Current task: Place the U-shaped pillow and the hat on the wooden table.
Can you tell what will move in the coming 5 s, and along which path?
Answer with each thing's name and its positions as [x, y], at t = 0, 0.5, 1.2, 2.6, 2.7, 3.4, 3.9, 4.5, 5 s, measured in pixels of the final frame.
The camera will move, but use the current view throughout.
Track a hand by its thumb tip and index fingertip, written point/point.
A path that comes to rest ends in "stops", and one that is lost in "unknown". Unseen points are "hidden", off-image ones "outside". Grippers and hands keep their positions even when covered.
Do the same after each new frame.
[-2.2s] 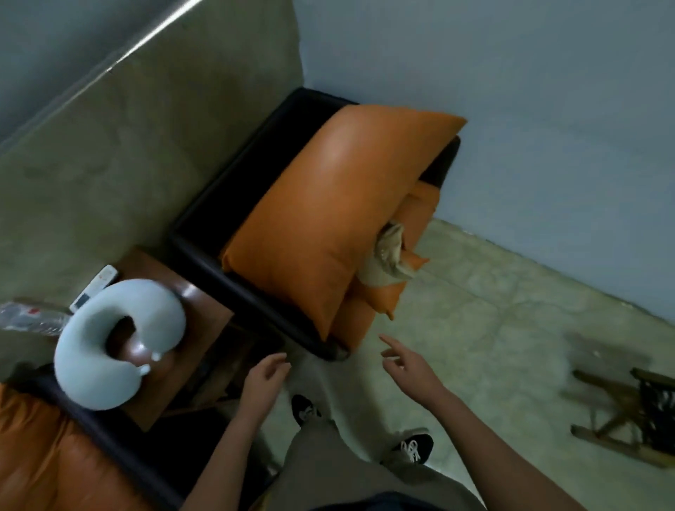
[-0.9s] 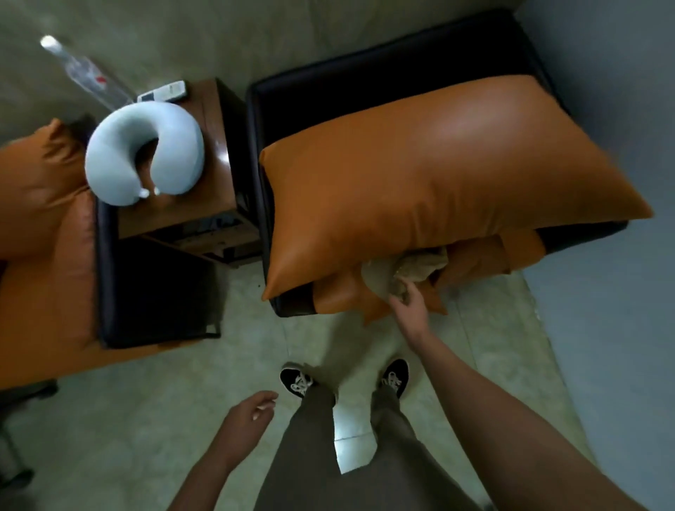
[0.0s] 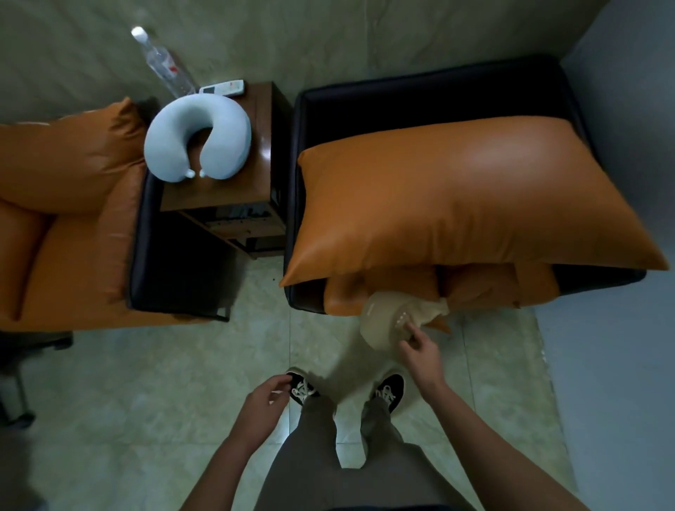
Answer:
khaki baseball cap: [395, 319] [323, 379] [111, 433] [47, 127] [51, 127] [50, 74] [26, 55] [40, 73] [60, 81]
left hand: [285, 394]/[295, 382] [240, 433]/[248, 417] [95, 419]/[93, 407] [24, 89]/[54, 98] [31, 83]/[61, 100] [6, 66]/[11, 32] [12, 75]/[15, 38] [17, 56]/[21, 33] [15, 41]/[45, 58]
right hand: [399, 343]/[405, 322] [347, 367]/[338, 353] [167, 392]/[148, 385] [92, 92]/[101, 90] [99, 98]/[107, 84] [100, 39]/[121, 19] [74, 28]/outside [82, 46]/[74, 50] [96, 15]/[100, 25]

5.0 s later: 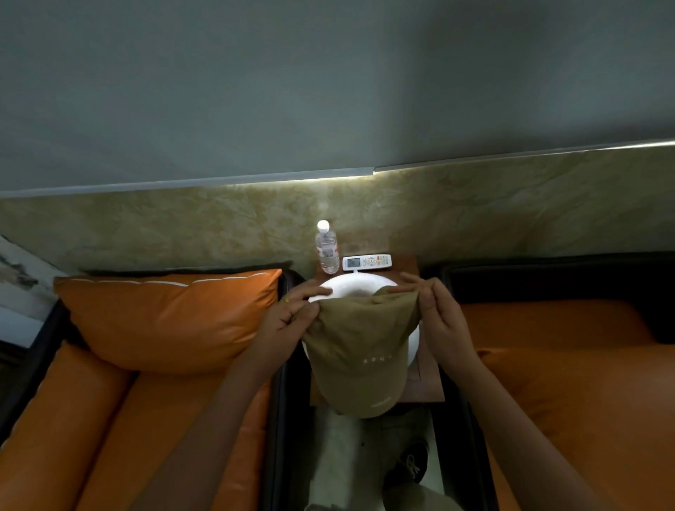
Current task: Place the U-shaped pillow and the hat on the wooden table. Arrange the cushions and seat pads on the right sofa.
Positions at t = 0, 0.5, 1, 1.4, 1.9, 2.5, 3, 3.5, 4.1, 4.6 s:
khaki baseball cap: [362, 351] [420, 376] [384, 357] [357, 323] [353, 319] [355, 308] stops
left hand: [317, 304]/[327, 311] [394, 345]/[396, 327] [350, 297]/[355, 295] [327, 268]/[336, 255] [331, 277]/[335, 273] [334, 278]/[327, 266] [334, 319]/[330, 298] [388, 408]/[396, 405] outside outside
right hand: [421, 289]/[402, 285] [439, 283]/[431, 298] [408, 300]/[398, 298] [380, 278]/[384, 256] [370, 283]/[370, 275] [374, 278]/[383, 263] [372, 331]/[387, 312] [451, 477]/[467, 461] outside outside

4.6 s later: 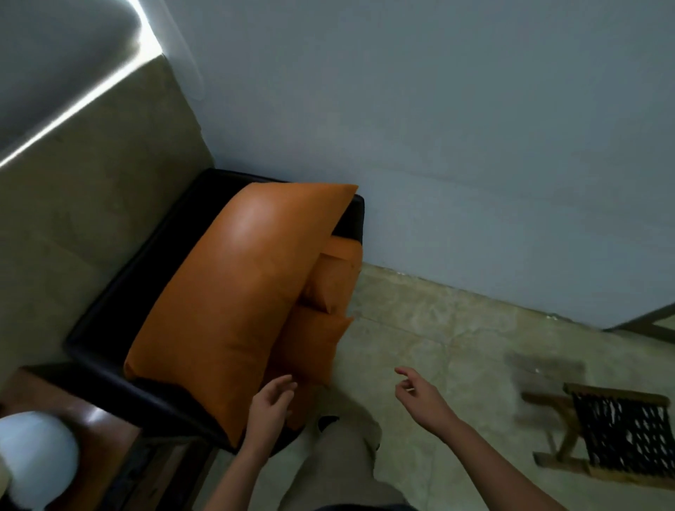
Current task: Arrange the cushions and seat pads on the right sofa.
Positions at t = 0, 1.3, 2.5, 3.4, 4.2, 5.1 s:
large orange back cushion: [234, 295] [255, 259] [225, 249] [192, 246] [186, 257] [188, 257]
left hand: [289, 388]/[292, 375] [223, 351]/[202, 363] [151, 311]/[121, 339] [90, 270]/[62, 291] [90, 316]/[52, 340] [100, 297]/[61, 322]
right hand: [397, 388]/[395, 372] [317, 200]/[309, 186] [258, 167]/[263, 159] [183, 159]/[187, 164] [179, 177]/[171, 159] [188, 177]/[188, 158]

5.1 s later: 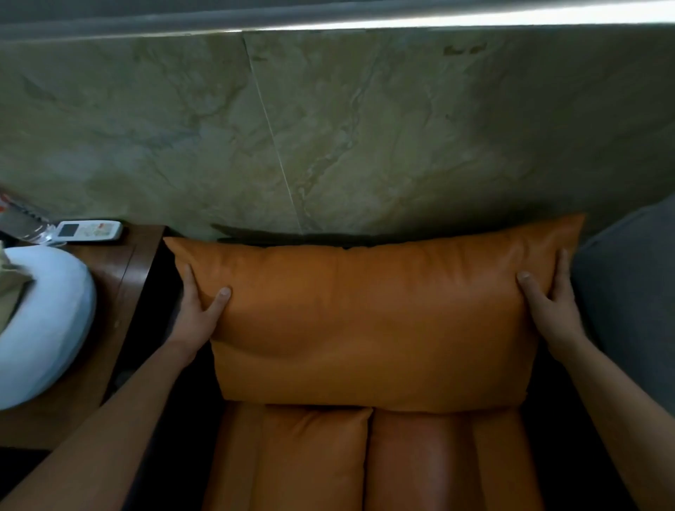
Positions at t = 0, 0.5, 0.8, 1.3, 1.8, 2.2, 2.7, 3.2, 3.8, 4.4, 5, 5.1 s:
small orange side cushion: [313, 461] [313, 461] outside outside outside outside outside [205, 508] outside [213, 503] stops
small reddish-orange side cushion: [422, 461] [422, 461] [422, 461] [422, 461] [422, 461] [422, 461] [422, 461] [422, 461] [422, 461] [422, 461] outside outside
left hand: [231, 286]/[183, 262] [251, 488]/[225, 447] outside/[239, 487] outside outside outside outside outside outside outside outside outside
right hand: [520, 271]/[567, 245] [354, 492]/[376, 443] outside/[329, 481] outside/[337, 494] outside/[328, 499] outside/[258, 488] [205, 467]/[198, 418] [199, 420]/[194, 375] [224, 442]/[222, 397] outside/[362, 485] outside outside

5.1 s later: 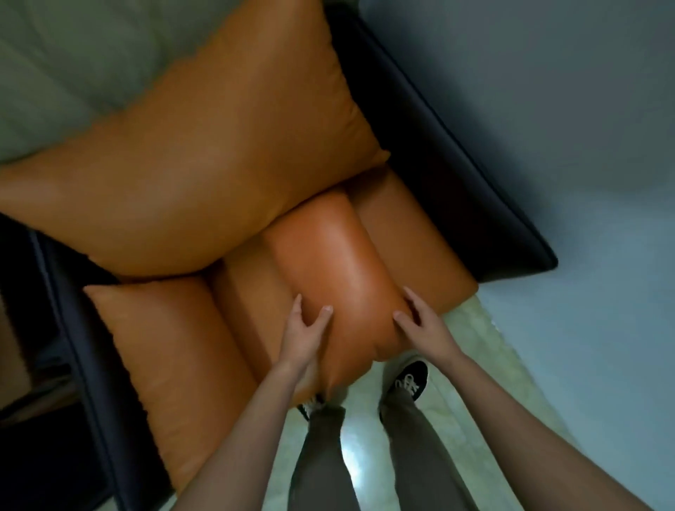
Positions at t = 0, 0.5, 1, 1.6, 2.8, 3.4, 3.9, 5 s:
small reddish-orange side cushion: [340, 284] [342, 285] [340, 286] [382, 253] [406, 257] [430, 234] [435, 236] [431, 224]
left hand: [330, 305]/[297, 293] [324, 282]/[313, 249] [317, 288]/[315, 246] [373, 280]/[345, 234] [332, 170]/[333, 148] [375, 164]/[363, 128] [390, 151]/[390, 132] [397, 185]/[380, 134]
right hand: [394, 310]/[405, 286] [411, 313]/[417, 307] [385, 336]/[413, 315] [468, 292]/[482, 290] [493, 332]/[516, 329] [495, 289]/[562, 287] [496, 290]/[524, 291] [465, 280]/[522, 293]

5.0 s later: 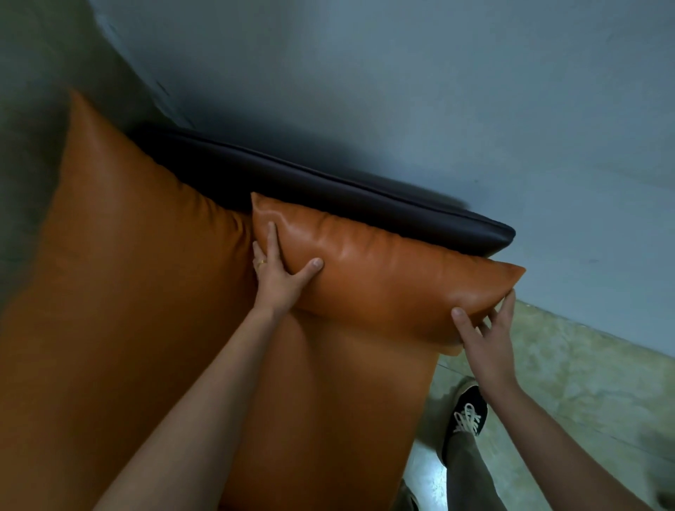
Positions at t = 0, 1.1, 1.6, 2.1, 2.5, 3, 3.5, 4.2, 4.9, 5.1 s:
large orange back cushion: [127, 316] [127, 316] [127, 316] [156, 348] [122, 365] [100, 370] stops
small reddish-orange side cushion: [380, 276] [330, 263] stops
left hand: [320, 261]/[268, 223] [5, 370]/outside outside outside outside outside outside [87, 462]/[32, 461] [139, 454]/[81, 445] outside
right hand: [452, 308]/[509, 282] [11, 356]/outside [60, 209]/[61, 187] [67, 179]/[72, 150] [90, 189]/[108, 147] [120, 312]/[89, 287] [22, 296]/[35, 274] [132, 366]/[95, 333] [172, 381]/[133, 350] [210, 467]/[176, 436]

